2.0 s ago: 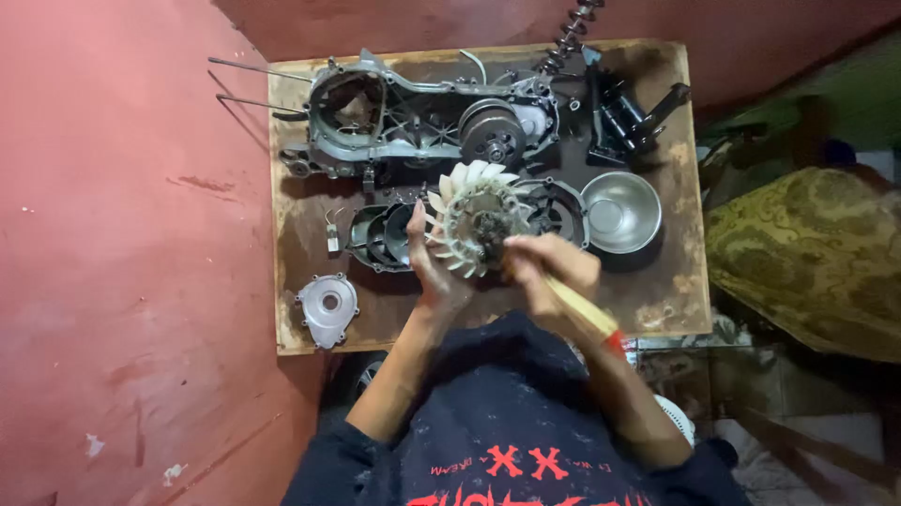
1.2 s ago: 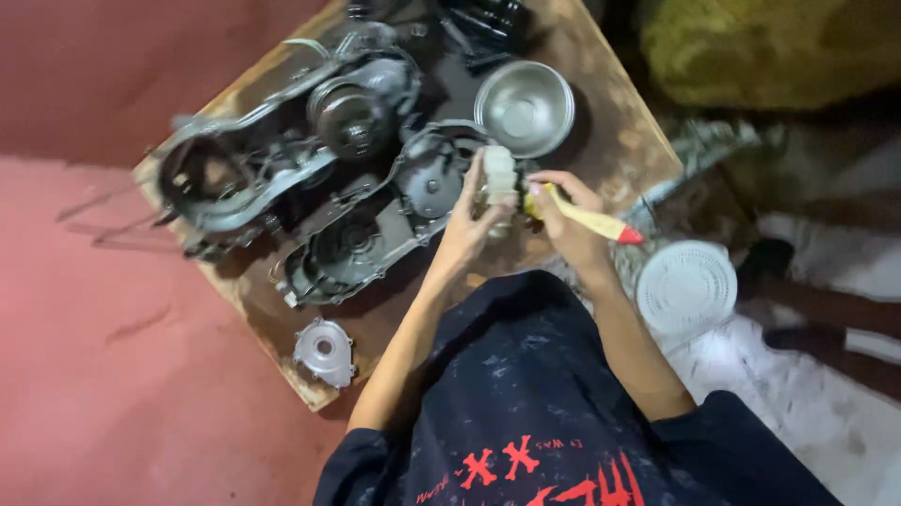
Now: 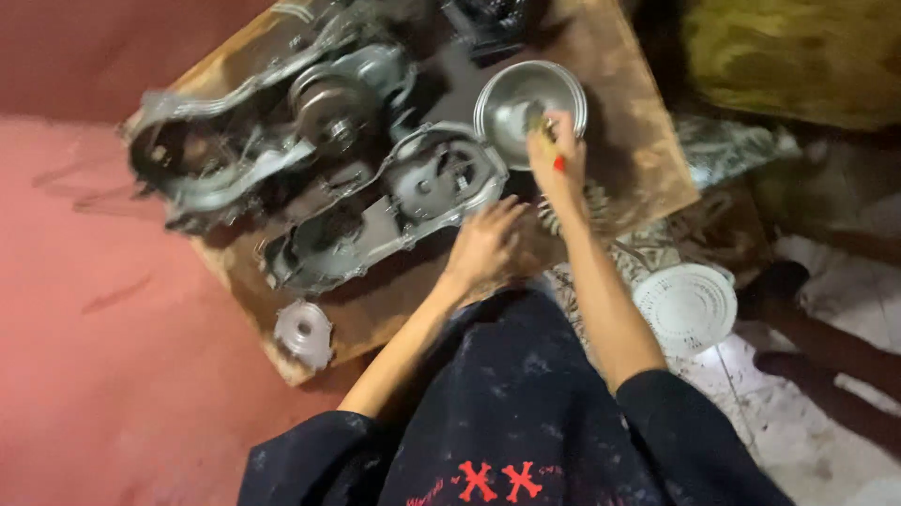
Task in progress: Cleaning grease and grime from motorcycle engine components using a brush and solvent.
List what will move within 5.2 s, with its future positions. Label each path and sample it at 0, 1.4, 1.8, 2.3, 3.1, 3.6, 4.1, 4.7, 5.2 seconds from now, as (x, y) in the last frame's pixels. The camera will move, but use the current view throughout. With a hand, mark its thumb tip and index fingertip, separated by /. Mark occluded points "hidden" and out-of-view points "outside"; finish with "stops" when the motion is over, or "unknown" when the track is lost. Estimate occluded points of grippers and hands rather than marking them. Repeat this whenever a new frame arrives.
paintbrush with red-tipped handle: (548, 142) (427, 242) (427, 222) (438, 219) (429, 216) (422, 231) (425, 244) (430, 232) (419, 248)
left hand: (518, 237)/(522, 204) (372, 245)/(352, 207) (377, 254)/(353, 206) (382, 255)/(355, 209) (370, 248)/(346, 211) (397, 258)/(351, 206) (400, 264)/(350, 206) (402, 270)/(340, 220) (401, 268)/(342, 219)
right hand: (529, 130)/(545, 118) (409, 241)/(402, 227) (408, 213)/(399, 200) (416, 214)/(404, 197) (407, 227)/(399, 212) (403, 233)/(393, 218) (403, 235)/(401, 231) (410, 231)/(402, 213) (406, 239)/(395, 222)

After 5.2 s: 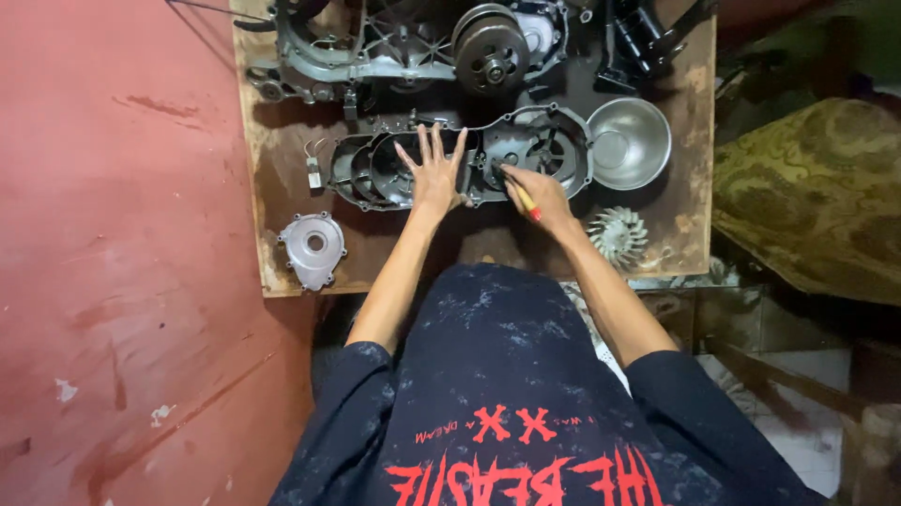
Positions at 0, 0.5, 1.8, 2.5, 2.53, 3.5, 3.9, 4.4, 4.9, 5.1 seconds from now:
paintbrush with red-tipped handle: (518, 193) (520, 199) (522, 173) (555, 165) (564, 156) (549, 141) (542, 157) (548, 150) (519, 148) (511, 137)
left hand: (473, 206)/(463, 129) (471, 202)/(464, 127) (465, 205)/(463, 132) (452, 186)/(473, 130) (458, 192)/(471, 130) (476, 208)/(469, 126) (448, 184)/(473, 125) (456, 209)/(455, 133) (405, 216)/(388, 136) (405, 212)/(388, 134)
right hand: (515, 177)/(512, 158) (511, 179)/(510, 167) (512, 160)/(515, 158) (532, 147)/(535, 139) (539, 144)/(542, 136) (530, 131)/(532, 120) (537, 135)/(537, 123) (536, 128)/(540, 117) (500, 133)/(503, 131) (486, 127)/(492, 126)

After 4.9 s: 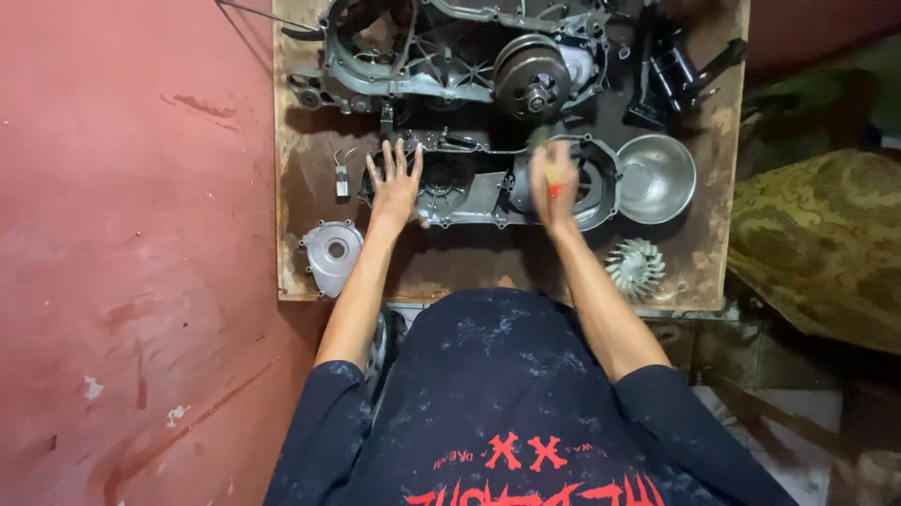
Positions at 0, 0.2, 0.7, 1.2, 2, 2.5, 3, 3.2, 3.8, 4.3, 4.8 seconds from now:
paintbrush with red-tipped handle: (549, 167) (542, 156) (480, 176) (436, 184) (453, 179) (465, 173) (445, 196) (434, 194) (452, 181) stops
left hand: (424, 223)/(416, 143) (424, 219)/(417, 141) (423, 221)/(409, 146) (413, 189)/(400, 141) (437, 219)/(406, 143) (425, 211)/(405, 144) (425, 208)/(403, 141) (422, 202)/(402, 135) (433, 217)/(406, 142) (431, 219)/(407, 143) (434, 217)/(394, 144)
right hand: (532, 151)/(535, 150) (519, 144)/(523, 144) (474, 152)/(476, 148) (421, 173)/(421, 165) (440, 186)/(437, 176) (460, 191)/(452, 181) (448, 201)/(440, 197) (439, 194)/(435, 189) (451, 194)/(439, 186) (439, 179)/(433, 177) (444, 190)/(435, 188)

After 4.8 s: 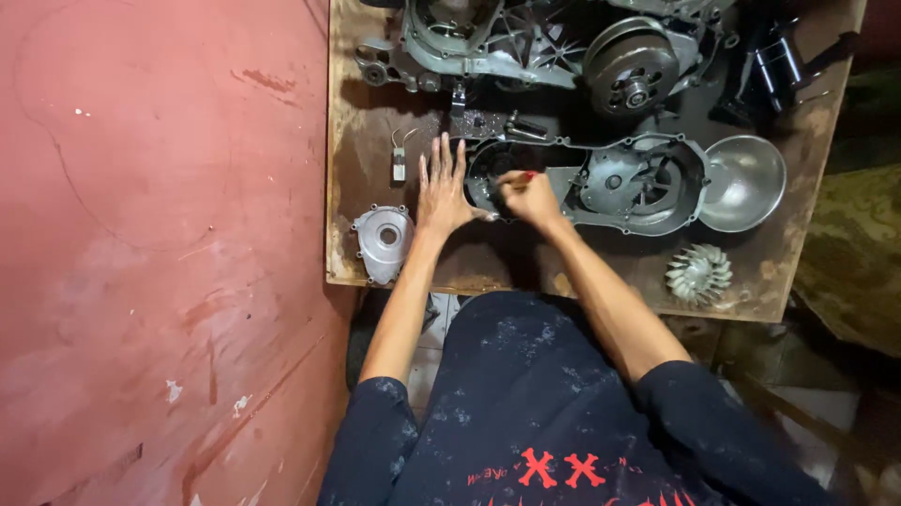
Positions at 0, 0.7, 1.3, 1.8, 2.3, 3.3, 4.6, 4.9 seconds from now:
paintbrush with red-tipped handle: (512, 181) (520, 179) (505, 193) (503, 196) (536, 164) (503, 201) (539, 200) (567, 190)
right hand: (504, 190)/(494, 185) (503, 184)/(494, 184) (512, 202)/(499, 193) (508, 201)/(499, 191) (531, 182)/(525, 173) (500, 197)/(508, 192) (547, 214)/(530, 192) (552, 201)/(545, 187)

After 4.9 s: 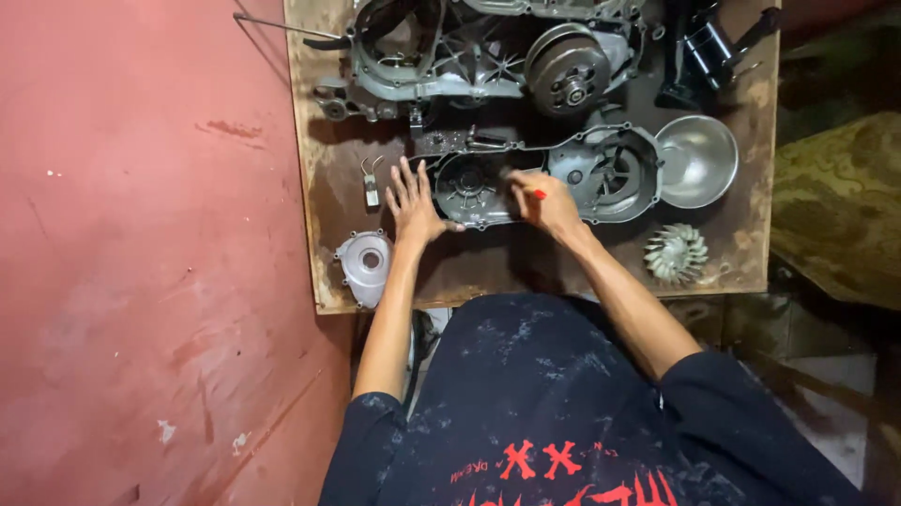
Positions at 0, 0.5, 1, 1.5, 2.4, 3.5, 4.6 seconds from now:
paintbrush with red-tipped handle: (524, 186) (538, 184) (590, 187) (603, 181) (590, 193) (557, 189) (587, 204)
left hand: (463, 229)/(418, 159) (464, 228)/(418, 155) (490, 214)/(485, 143) (503, 217)/(497, 143) (514, 220)/(489, 143) stops
right hand: (512, 199)/(502, 186) (527, 196)/(518, 185) (587, 182)/(582, 168) (585, 187)/(581, 174) (589, 187)/(580, 177) (555, 182)/(546, 173) (600, 209)/(589, 194)

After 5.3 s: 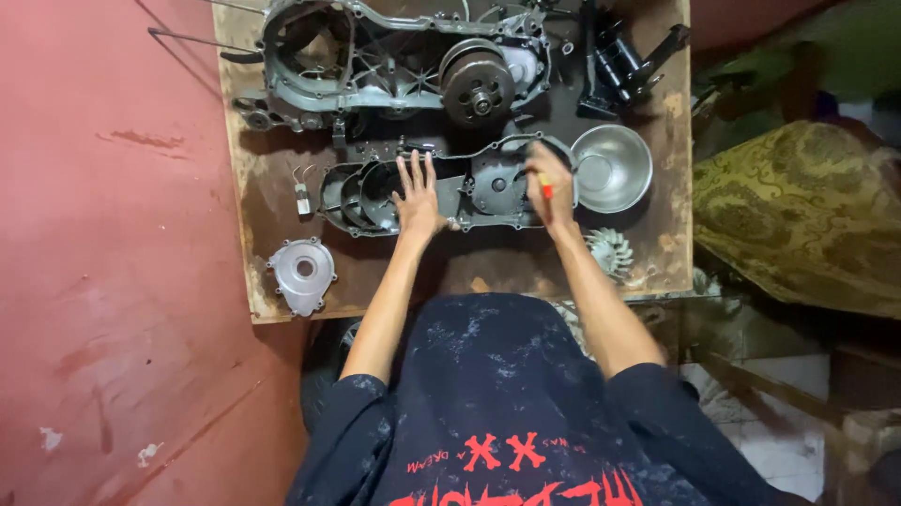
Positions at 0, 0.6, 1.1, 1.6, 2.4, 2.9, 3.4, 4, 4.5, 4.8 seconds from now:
paintbrush with red-tipped handle: (541, 174) (522, 184) (508, 193) (544, 200) (557, 193) (512, 182) (509, 204) (488, 223) (497, 197) (473, 224)
left hand: (457, 230)/(426, 154) (457, 232)/(427, 157) (457, 231)/(427, 156) (459, 231)/(426, 156) (461, 229)/(427, 155) (446, 231)/(430, 206) (436, 230)/(428, 218) (438, 230)/(427, 215) (431, 222)/(426, 221) (440, 229)/(429, 212)
right hand: (534, 174)/(526, 167) (525, 174)/(517, 169) (513, 192)/(506, 182) (542, 195)/(534, 189) (537, 194)/(534, 191) (489, 200)/(484, 194) (501, 202)/(505, 197) (491, 224)/(486, 214) (490, 200)/(484, 196) (471, 222)/(465, 209)

